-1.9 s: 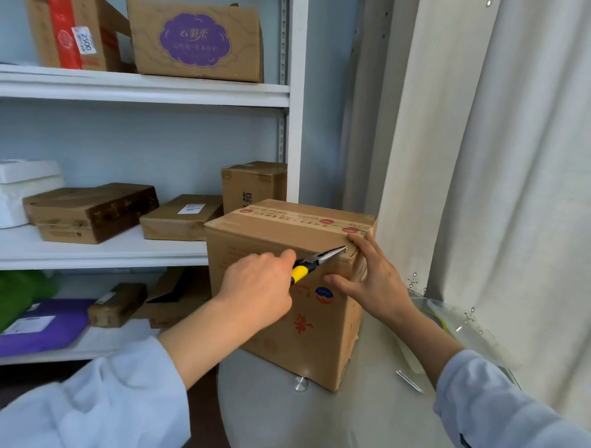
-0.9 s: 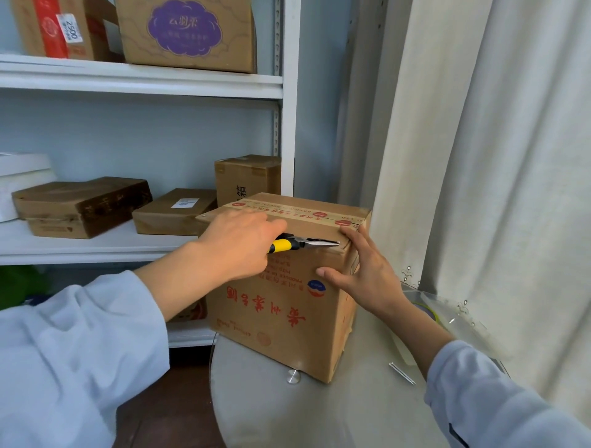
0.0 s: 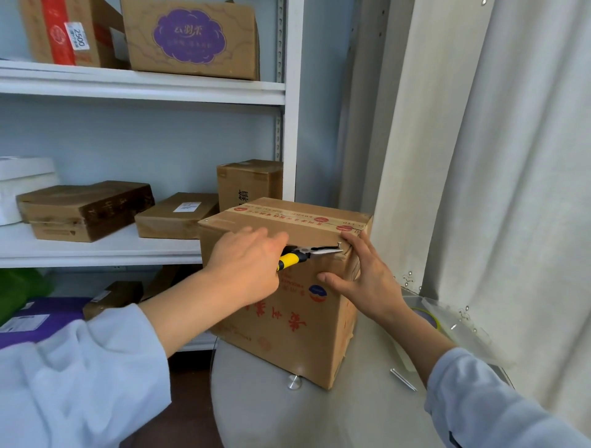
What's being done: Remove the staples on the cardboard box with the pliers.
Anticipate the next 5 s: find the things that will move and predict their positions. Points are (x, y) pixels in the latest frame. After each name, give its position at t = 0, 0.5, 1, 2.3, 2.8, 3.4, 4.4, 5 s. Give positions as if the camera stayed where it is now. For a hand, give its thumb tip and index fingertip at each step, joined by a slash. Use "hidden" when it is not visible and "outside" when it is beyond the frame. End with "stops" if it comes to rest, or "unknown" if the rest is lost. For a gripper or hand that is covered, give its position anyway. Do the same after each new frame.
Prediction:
yellow and black pliers: (295, 256) (298, 259) (295, 259) (295, 259) (293, 247) (311, 260) (361, 370) (345, 340)
silver metal nail: (339, 247) (339, 244) (338, 243) (337, 240) (335, 223) (354, 243) (396, 375) hidden
left hand: (271, 256)/(281, 241) (286, 264)/(283, 254) (278, 262)/(281, 245) (291, 264)/(283, 261) (288, 255)/(280, 248) (304, 266)/(296, 255) (342, 372)/(343, 367) (325, 340)/(329, 326)
right hand: (319, 272)/(342, 229) (318, 272)/(341, 229) (318, 272)/(341, 229) (317, 271)/(341, 229) (317, 273)/(339, 231) (352, 239)/(349, 236) (407, 389)/(406, 391) (401, 330)/(400, 344)

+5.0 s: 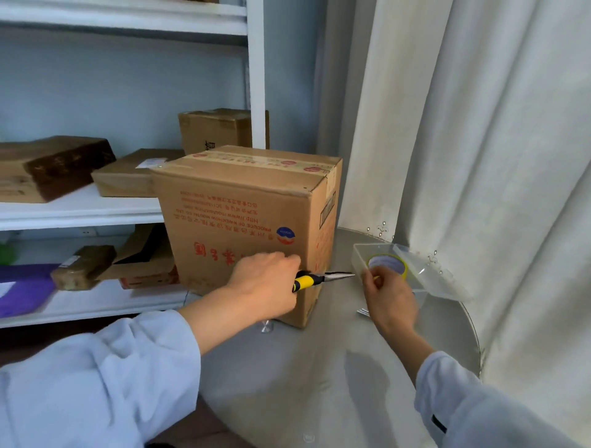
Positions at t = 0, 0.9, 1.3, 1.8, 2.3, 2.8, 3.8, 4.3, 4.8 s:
cardboard box with red print: (248, 231) (223, 231) (224, 232) (230, 224) (249, 230) (256, 232) stops
yellow and black pliers: (309, 280) (204, 162) (195, 143) (255, 160) (247, 189) (254, 184) (265, 197) (262, 190) (269, 203)
left hand: (289, 281)/(293, 268) (179, 183)/(190, 171) (177, 166)/(183, 168) (234, 176)/(246, 169) (222, 191)/(244, 167) (233, 183)/(256, 160) (236, 202)/(256, 178) (233, 189)/(252, 165) (241, 216)/(260, 196)
right hand: (367, 270)/(366, 283) (304, 187)/(307, 148) (267, 203)/(270, 162) (200, 218)/(239, 170) (268, 212)/(290, 179) (298, 214)/(310, 180) stops

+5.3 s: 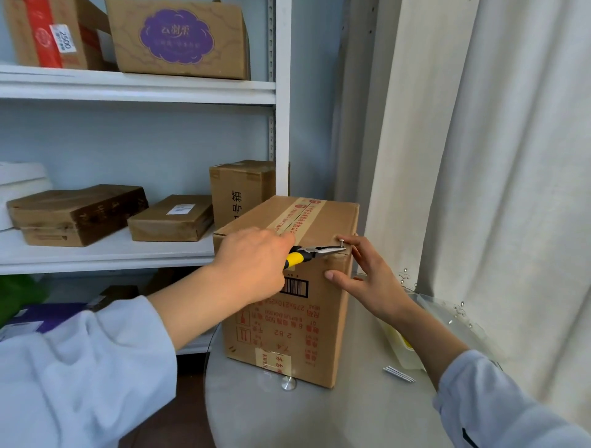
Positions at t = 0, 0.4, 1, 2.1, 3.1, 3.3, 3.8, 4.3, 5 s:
yellow and black pliers: (299, 255) (302, 260) (299, 266) (304, 241) (336, 327) (344, 349) (353, 371) (367, 389) (434, 425)
silver metal nail: (343, 245) (341, 243) (340, 241) (348, 222) (385, 307) (390, 361) (398, 373) hidden hidden
left hand: (274, 256)/(289, 234) (277, 265)/(286, 238) (280, 276)/(283, 257) (277, 256)/(284, 229) (322, 344)/(318, 337) (340, 372)/(333, 374) (358, 388)/(347, 394) (386, 397)/(358, 396) (387, 396)/(383, 381)
right hand: (323, 271)/(335, 236) (324, 272)/(335, 238) (324, 271)/(335, 237) (331, 253)/(349, 221) (397, 321)/(390, 323) (406, 372)/(405, 379) (398, 379)/(406, 371) (407, 360)/(412, 379) (429, 409)/(427, 391)

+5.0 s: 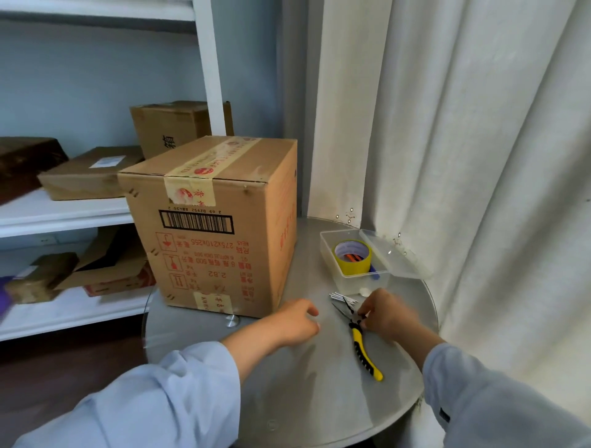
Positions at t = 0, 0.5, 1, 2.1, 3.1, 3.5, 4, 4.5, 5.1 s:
cardboard box with red print: (213, 224) (213, 224) (209, 228) (206, 184) (226, 208) (228, 209) (202, 244) (208, 242) (208, 242)
left hand: (318, 317)/(317, 306) (250, 296)/(258, 294) (166, 268)/(134, 244) (136, 242)/(130, 211) (167, 229)/(160, 210) (167, 238)/(166, 209) (138, 171)/(144, 156) (283, 215)/(299, 192) (324, 289)/(340, 284)
right hand: (360, 323)/(360, 310) (280, 276)/(289, 253) (244, 274)/(269, 254) (270, 230)/(278, 241) (285, 212)/(300, 214) (277, 231)/(289, 215) (266, 159)/(274, 149) (308, 188)/(298, 196) (344, 303)/(352, 297)

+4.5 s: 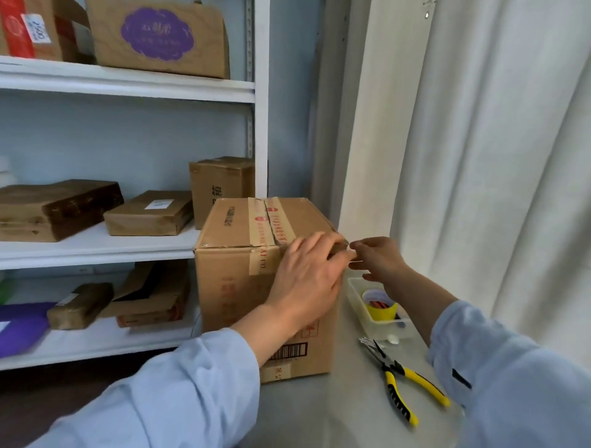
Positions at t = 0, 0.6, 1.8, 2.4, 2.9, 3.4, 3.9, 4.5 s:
yellow and black pliers: (397, 373) (398, 381) (357, 222) (289, 237) (290, 228) (297, 233) (302, 248) (293, 241)
left hand: (339, 268)/(353, 250) (365, 336)/(378, 333) (358, 254)/(335, 191) (293, 250)/(299, 233) (304, 244)/(306, 229) (310, 246)/(300, 231) (314, 252)/(296, 234) (308, 249)/(296, 228)
right hand: (355, 245)/(346, 252) (379, 353)/(387, 348) (359, 191)/(360, 196) (320, 261)/(332, 230) (316, 259)/(326, 229) (325, 256)/(331, 226) (324, 256)/(330, 231) (317, 263)/(329, 228)

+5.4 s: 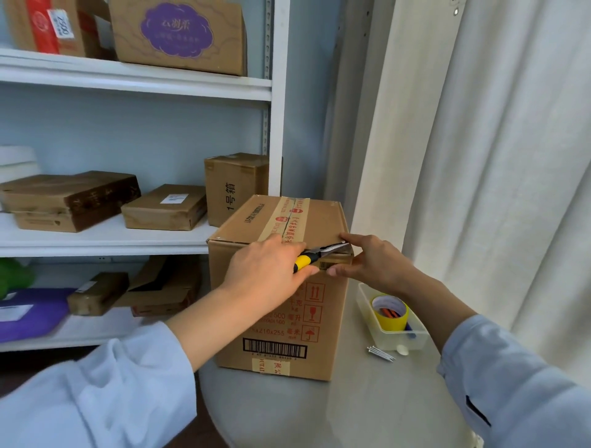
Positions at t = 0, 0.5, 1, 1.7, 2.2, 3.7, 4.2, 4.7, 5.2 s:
yellow and black pliers: (306, 259) (304, 257) (302, 251) (303, 245) (302, 254) (337, 306) (352, 356) (357, 328) (282, 216)
silver metal nail: (345, 243) (344, 242) (345, 243) (346, 244) (345, 243) (400, 265) (376, 365) (379, 358) hidden
left hand: (322, 261)/(312, 234) (317, 259)/(309, 234) (315, 256)/(309, 231) (316, 252)/(306, 232) (317, 254)/(305, 235) (370, 301)/(346, 314) (380, 340)/(357, 360) (380, 332)/(355, 342) (274, 226)/(271, 206)
right hand: (323, 268)/(338, 231) (322, 268)/(338, 232) (322, 267)/(339, 232) (322, 268)/(339, 232) (321, 268)/(337, 230) (403, 272)/(391, 264) (377, 370)/(384, 372) (388, 327)/(382, 336) (326, 247)/(348, 230)

